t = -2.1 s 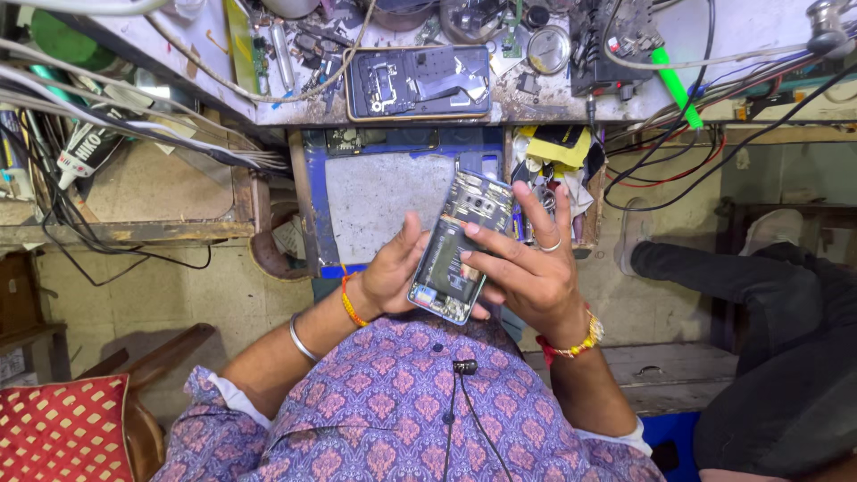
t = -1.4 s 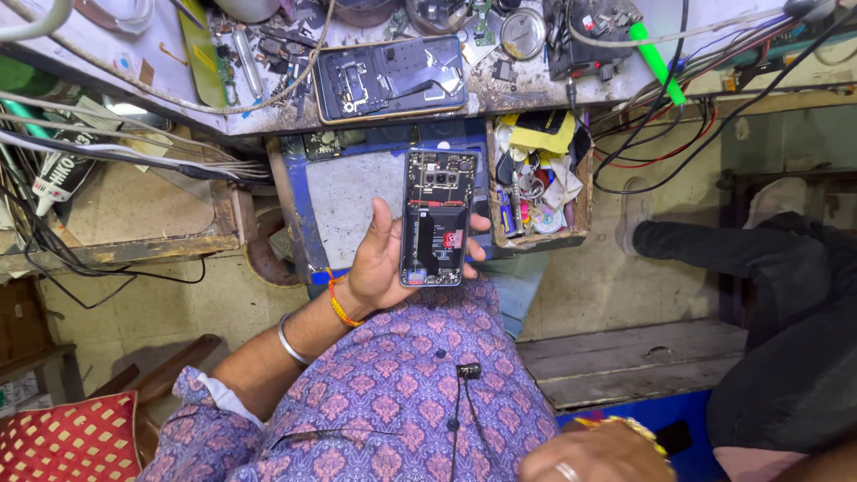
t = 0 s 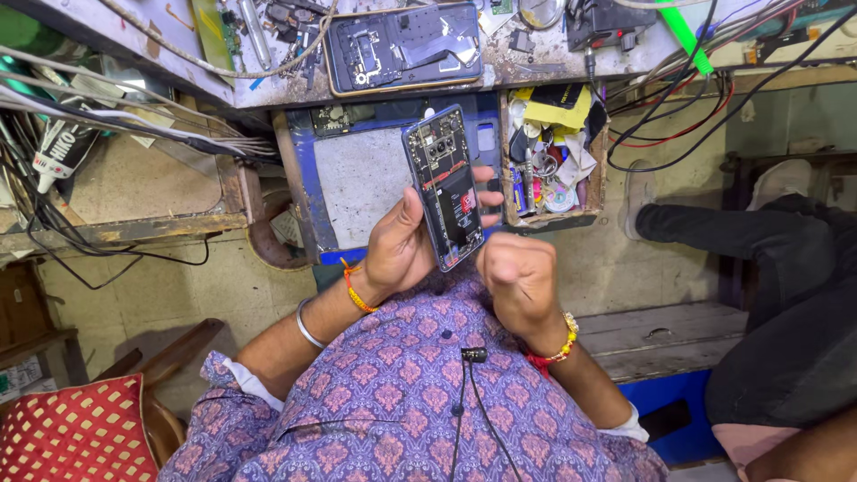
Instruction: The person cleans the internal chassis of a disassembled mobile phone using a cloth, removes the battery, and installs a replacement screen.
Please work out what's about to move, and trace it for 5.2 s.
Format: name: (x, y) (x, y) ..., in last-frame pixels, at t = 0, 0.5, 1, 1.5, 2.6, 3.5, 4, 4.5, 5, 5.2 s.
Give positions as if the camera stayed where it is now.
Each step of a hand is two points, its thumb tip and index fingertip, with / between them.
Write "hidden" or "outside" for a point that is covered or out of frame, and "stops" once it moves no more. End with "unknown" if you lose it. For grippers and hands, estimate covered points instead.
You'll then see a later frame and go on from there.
opened blue smartphone: (445, 189) (444, 190) (419, 195) (403, 227) (433, 226) (464, 246) stops
small white cloth: (576, 162) (576, 162) (576, 162) hidden (511, 288) (498, 245) (473, 220) stops
black phone battery with red tab: (454, 209) (453, 211) (427, 218) (409, 245) (436, 245) (460, 271) hidden hidden hidden hidden
left hand: (406, 188)/(474, 165) (410, 202)/(473, 172) (379, 186)/(449, 175) (368, 217)/(435, 193) (395, 184)/(472, 194) (466, 254)/(492, 219) (467, 267)/(487, 228) (463, 268)/(484, 227) (465, 264)/(484, 219) (469, 260)/(484, 211)
right hand: (489, 259)/(496, 281) (445, 258)/(457, 255) (540, 224)/(541, 212) (526, 142)/(531, 124) (519, 277)/(517, 273) (506, 243)/(512, 232) (481, 231)/(486, 217) stops

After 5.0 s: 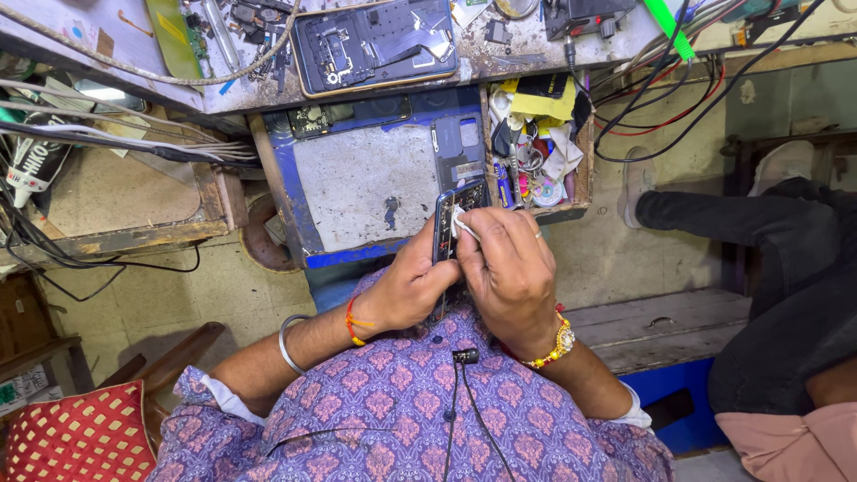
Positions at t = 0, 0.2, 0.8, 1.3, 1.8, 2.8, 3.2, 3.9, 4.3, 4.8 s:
opened blue smartphone: (451, 244) (451, 243) (450, 246) (453, 259) (450, 262) (445, 269) (434, 252) (414, 236) (426, 256) (432, 264)
small white cloth: (461, 222) (461, 223) (454, 219) (547, 240) (560, 262) (549, 158) stops
black phone battery with red tab: hidden hidden hidden (451, 279) (447, 282) (442, 295) (432, 278) hidden hidden hidden
left hand: (453, 263)/(471, 216) (457, 259)/(470, 209) (454, 261)/(467, 221) (449, 273)/(500, 236) (441, 276)/(496, 240) (359, 233)/(504, 243) (352, 240)/(477, 213) (404, 223)/(432, 173) (424, 241)/(435, 209) (438, 255)/(452, 224)
right hand: (463, 231)/(465, 215) (463, 232)/(467, 213) (460, 227)/(463, 209) (562, 237)/(579, 228) (582, 254)/(598, 244) (575, 242)/(584, 228) (555, 243)/(560, 228) (432, 227)/(438, 228) (454, 218)/(450, 215) (473, 195)/(470, 191)

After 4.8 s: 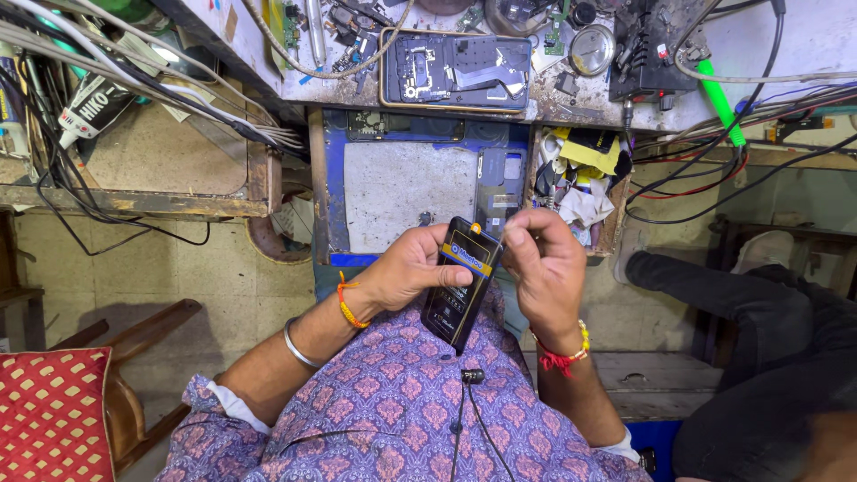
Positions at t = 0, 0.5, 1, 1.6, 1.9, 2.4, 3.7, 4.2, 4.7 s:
opened blue smartphone: (459, 284) (420, 226) (395, 253) (422, 222) (430, 214) (433, 219) (442, 225) (453, 213) (433, 230)
black phone battery with red tab: hidden hidden (399, 269) (431, 244) (435, 236) (437, 242) (444, 248) hidden hidden
left hand: (468, 277)/(483, 250) (418, 207)/(417, 174) (355, 192)/(442, 191) (377, 169)/(471, 150) (377, 170)/(481, 169) (374, 173)/(487, 177) (389, 174)/(493, 188) (456, 195)/(449, 166) (365, 180)/(467, 205)
right hand: (516, 228)/(513, 224) (537, 278)/(544, 273) (600, 219)/(601, 205) (461, 286)/(458, 252) (466, 283)/(464, 250) (463, 288)/(463, 253) (490, 280)/(523, 244) (442, 286)/(477, 233) (450, 286)/(452, 247)

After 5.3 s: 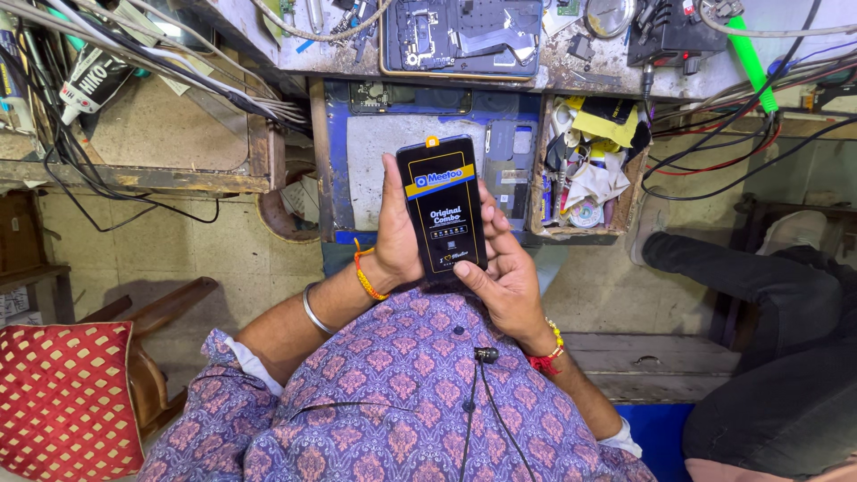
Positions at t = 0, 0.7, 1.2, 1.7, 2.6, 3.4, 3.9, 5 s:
opened blue smartphone: (443, 209) (443, 211) (456, 215) (458, 225) (475, 202) (469, 222) (474, 225) (480, 238)
left hand: (378, 153)/(479, 188) (381, 154)/(477, 193) (402, 153)/(485, 180) (407, 160)/(495, 205) (468, 220)/(471, 164) (481, 251)/(505, 209) (479, 258)/(509, 216) (482, 267)/(508, 234)
right hand: (460, 265)/(467, 213) (488, 255)/(489, 222) (464, 252)/(464, 220) (510, 250)/(532, 207) (487, 260)/(495, 222) (467, 235)/(471, 226) (469, 236)/(476, 228) (477, 246)/(485, 235)

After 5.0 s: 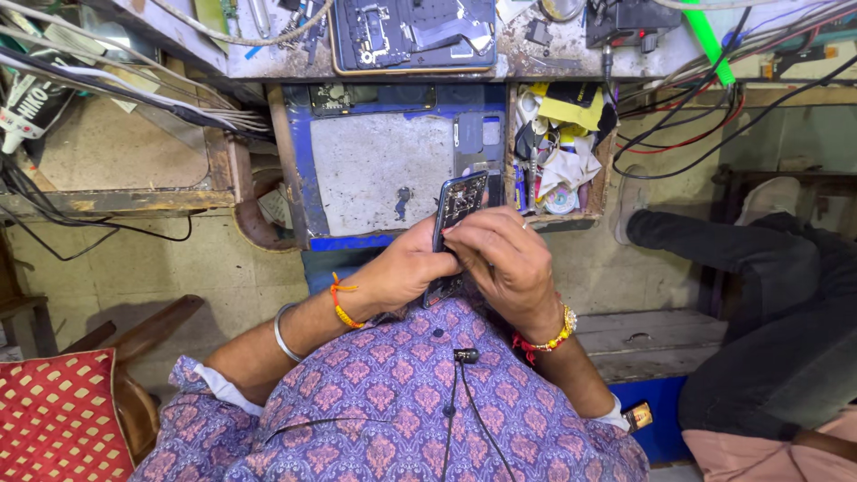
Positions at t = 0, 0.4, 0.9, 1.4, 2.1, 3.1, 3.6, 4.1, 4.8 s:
opened blue smartphone: (454, 234) (458, 239) (452, 244) (454, 246) (425, 202) (424, 203) (451, 221) (455, 224) (460, 240)
black phone battery with red tab: hidden hidden hidden hidden (434, 224) (432, 225) (443, 247) (446, 251) (449, 263)
left hand: (458, 264)/(481, 228) (461, 271)/(480, 242) (461, 277)/(483, 245) (460, 279)/(482, 246) (440, 226)/(466, 146) (362, 154)/(462, 146) (418, 192)/(481, 183) (436, 200)/(483, 192) (444, 204)/(488, 225)
right hand: (446, 243)/(453, 232) (457, 243)/(460, 233) (455, 242)/(459, 235) (454, 244)/(460, 237) (506, 244)/(503, 221) (533, 230)/(559, 191) (453, 229)/(463, 215) (457, 232)/(467, 218) (462, 241)/(472, 229)

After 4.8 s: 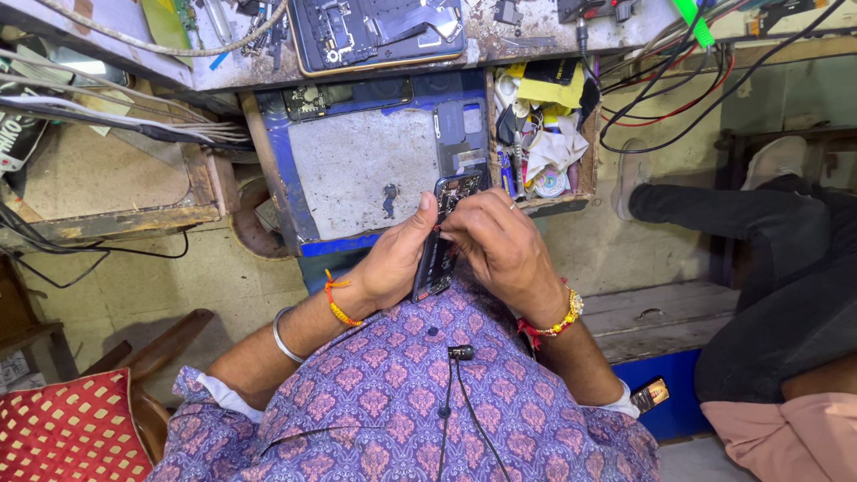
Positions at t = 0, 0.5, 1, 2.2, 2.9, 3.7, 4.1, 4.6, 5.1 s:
opened blue smartphone: (443, 234) (442, 230) (418, 197) (423, 201) (420, 199) (398, 202) (397, 207) (390, 202) (381, 200)
black phone battery with red tab: (437, 258) (441, 249) (428, 221) (434, 222) (429, 218) (418, 236) (421, 246) stops
left hand: (425, 199)/(474, 216) (411, 182)/(476, 189) (378, 191)/(437, 144) (402, 188)/(450, 164) (449, 221)/(449, 165) (362, 199)/(417, 172) (357, 201)/(422, 174) (368, 218)/(404, 167) (364, 231)/(393, 162)
right hand: (444, 235)/(451, 222) (470, 223)/(472, 211) (446, 225)/(453, 200) (453, 212)/(459, 203) (475, 208)/(478, 206) (422, 232)/(422, 219) (423, 236)/(428, 233) (423, 236)/(435, 238) (421, 233)/(435, 241)

